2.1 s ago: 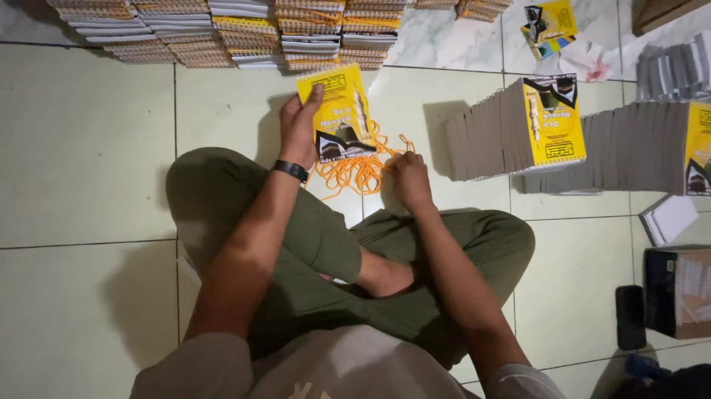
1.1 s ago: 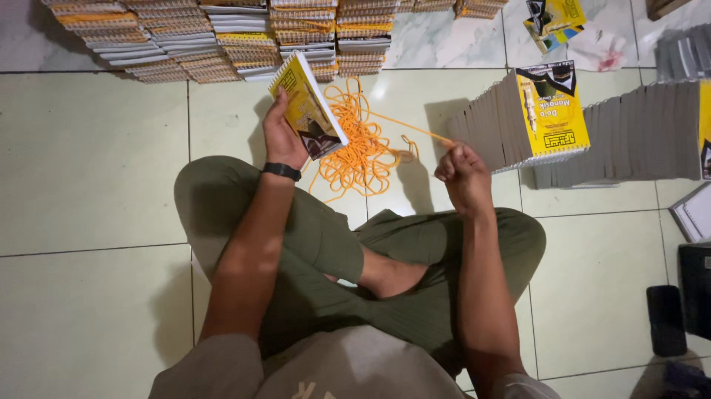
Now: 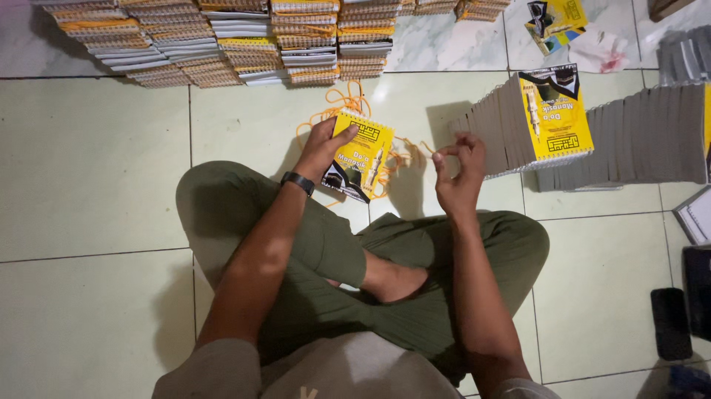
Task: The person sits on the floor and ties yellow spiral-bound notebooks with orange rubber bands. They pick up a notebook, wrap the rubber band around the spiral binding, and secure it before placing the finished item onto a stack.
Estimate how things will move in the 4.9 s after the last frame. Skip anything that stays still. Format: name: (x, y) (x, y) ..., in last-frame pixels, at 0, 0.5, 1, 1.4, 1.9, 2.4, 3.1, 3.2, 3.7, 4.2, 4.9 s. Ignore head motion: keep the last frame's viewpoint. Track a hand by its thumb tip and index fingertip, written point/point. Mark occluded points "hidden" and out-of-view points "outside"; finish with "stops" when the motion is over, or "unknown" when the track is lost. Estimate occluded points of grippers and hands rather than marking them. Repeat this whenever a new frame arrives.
yellow spiral-bound notebook: (358, 157) (356, 156) (355, 155) (355, 156) (356, 157) (354, 155) (360, 161) (361, 161) (360, 165) (357, 171) (351, 182)
orange cord: (422, 150) (419, 122) (415, 118) (417, 117) (408, 117) (409, 136) (406, 134) (404, 133) (393, 144) (379, 138) (396, 146)
left hand: (358, 129)/(359, 130) (352, 123)/(359, 125) (355, 131)/(359, 129) (356, 131)/(361, 129) (357, 130)/(362, 130) (352, 128)/(358, 126) (363, 138)/(366, 134) (364, 139)/(367, 135) (369, 141)/(370, 137) (354, 119)/(373, 111) (335, 115)/(347, 116)
right hand: (437, 152)/(443, 154) (428, 118)/(432, 118) (429, 120)/(431, 119) (429, 119)/(430, 117) (418, 120)/(419, 118) (414, 141)/(419, 141) (405, 137)/(407, 133) (406, 134)/(404, 129) (385, 145)/(399, 116) (383, 149)/(388, 123) (451, 129)/(444, 122)

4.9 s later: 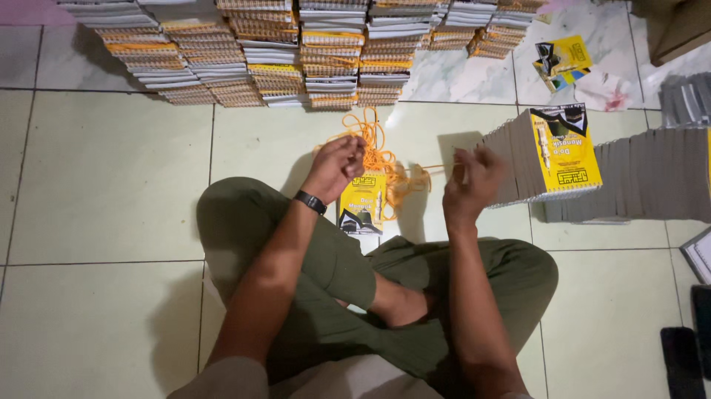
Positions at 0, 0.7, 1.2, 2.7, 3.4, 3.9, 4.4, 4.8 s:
orange cord: (411, 172) (383, 167) (384, 175) (376, 181) (377, 181) (394, 177) (392, 188) (400, 180)
left hand: (354, 140)/(364, 141) (384, 162)/(392, 157) (359, 137)/(368, 135) (363, 141)/(373, 142) (361, 138)/(371, 142) (385, 167)/(388, 170) (389, 185)/(390, 194) (397, 184)/(393, 173)
right hand: (465, 158)/(458, 151) (384, 176)/(398, 158) (413, 224)/(422, 216) (386, 206)/(390, 209) (385, 209)/(391, 210) (405, 180)/(404, 161) (393, 192)/(395, 180) (414, 178)/(414, 177)

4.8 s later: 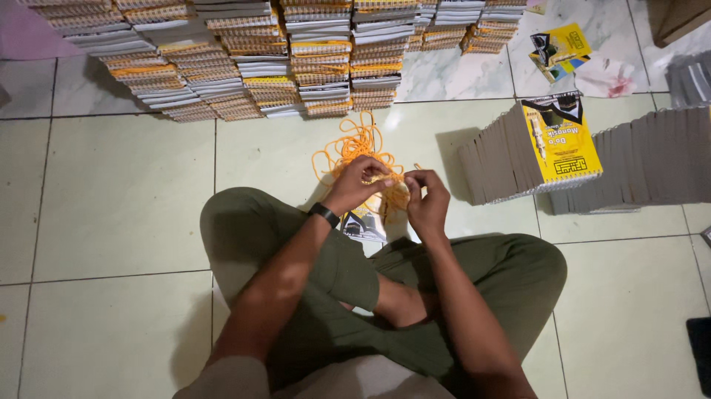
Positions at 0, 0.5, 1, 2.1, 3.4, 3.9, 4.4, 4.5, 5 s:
left hand: (392, 184)/(387, 174) (384, 173)/(384, 182) (382, 188)/(387, 190) (391, 176)/(400, 171) (393, 177)/(396, 176) (390, 177)/(389, 173) (386, 180)/(387, 174) stops
right hand: (408, 177)/(408, 176) (392, 188)/(391, 188) (392, 184)/(389, 183) (399, 179)/(400, 177) (400, 177)/(395, 177) (397, 177)/(394, 175) (397, 177)/(394, 174) (396, 177)/(395, 174) (393, 178)/(390, 179)

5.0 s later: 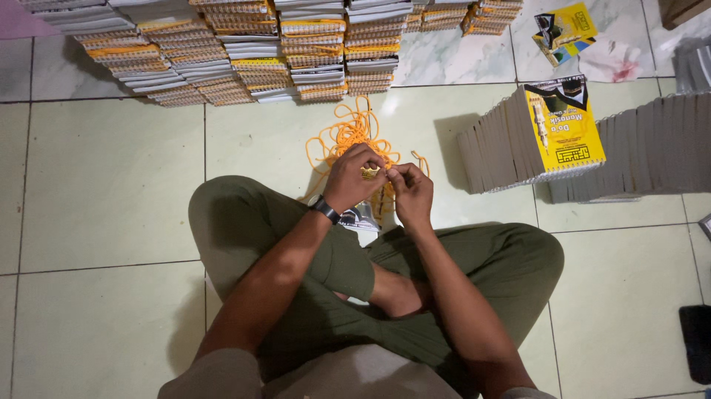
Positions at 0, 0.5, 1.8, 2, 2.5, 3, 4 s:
left hand: (384, 172)/(383, 168) (377, 166)/(376, 162) (383, 162)/(387, 161) (382, 162)/(389, 163) (385, 168)/(387, 161) (389, 176)/(383, 173) (387, 188)/(381, 186)
right hand: (391, 168)/(388, 169) (383, 171)/(386, 169) (391, 168)/(394, 160) (390, 167)/(391, 163) (387, 167)/(386, 165) (395, 165)/(389, 175) (399, 170)/(399, 193)

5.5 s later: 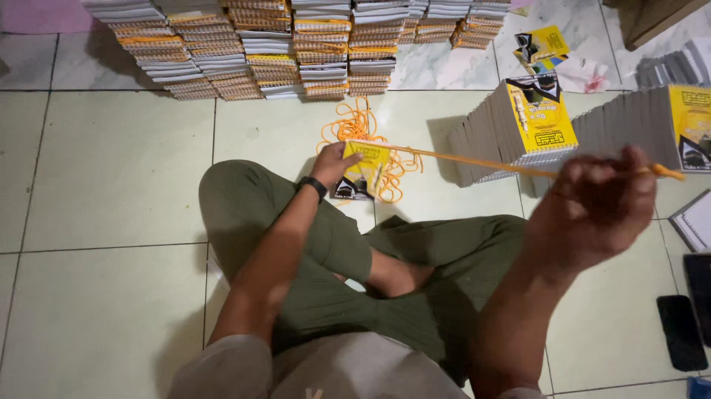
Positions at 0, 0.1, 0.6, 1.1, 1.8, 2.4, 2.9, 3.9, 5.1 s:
yellow spiral-bound notebook: (360, 171) (353, 163) (303, 149) (375, 288) (349, 211) (375, 266) (379, 261) (381, 228) (380, 236)
orange cord: (478, 162) (480, 168) (414, 162) (406, 227) (380, 183) (375, 198) (383, 196) (384, 196) (378, 203)
left hand: (362, 155)/(361, 152) (355, 142)/(355, 144) (301, 118)/(305, 119) (406, 276)/(395, 281) (348, 175)/(353, 180) (396, 231)/(388, 238) (404, 235)/(394, 238) (380, 198)/(383, 189) (372, 201)/(373, 199)
right hand: (646, 181)/(633, 156) (636, 187)/(626, 166) (474, 191)/(470, 193) (395, 151)/(395, 154) (419, 193)/(413, 207) (376, 203)/(374, 200) (382, 199)/(385, 193) (386, 197)/(393, 195) (375, 213)/(380, 202)

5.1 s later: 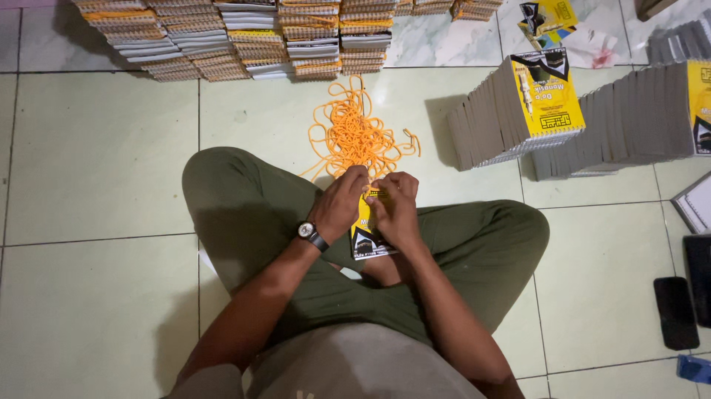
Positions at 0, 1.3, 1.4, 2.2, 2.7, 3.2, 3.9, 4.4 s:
yellow spiral-bound notebook: (374, 223) (373, 224) (373, 224) (375, 223) (372, 212) (396, 151) outside outside
orange cord: (372, 188) (370, 190) (370, 190) (366, 183) (368, 175) (424, 120) outside outside
left hand: (366, 187)/(367, 184) (371, 191)/(376, 189) (372, 193)/(375, 189) (371, 184)/(370, 176) (364, 178)/(365, 166) (363, 107)/(368, 86) (366, 123)/(364, 116) (361, 137)/(360, 131)
right hand: (369, 199)/(374, 187) (381, 188)/(382, 187) (381, 188)/(378, 187) (374, 196)/(373, 186) (372, 191)/(382, 167) (426, 151)/(417, 132) outside (465, 93)/(487, 58)

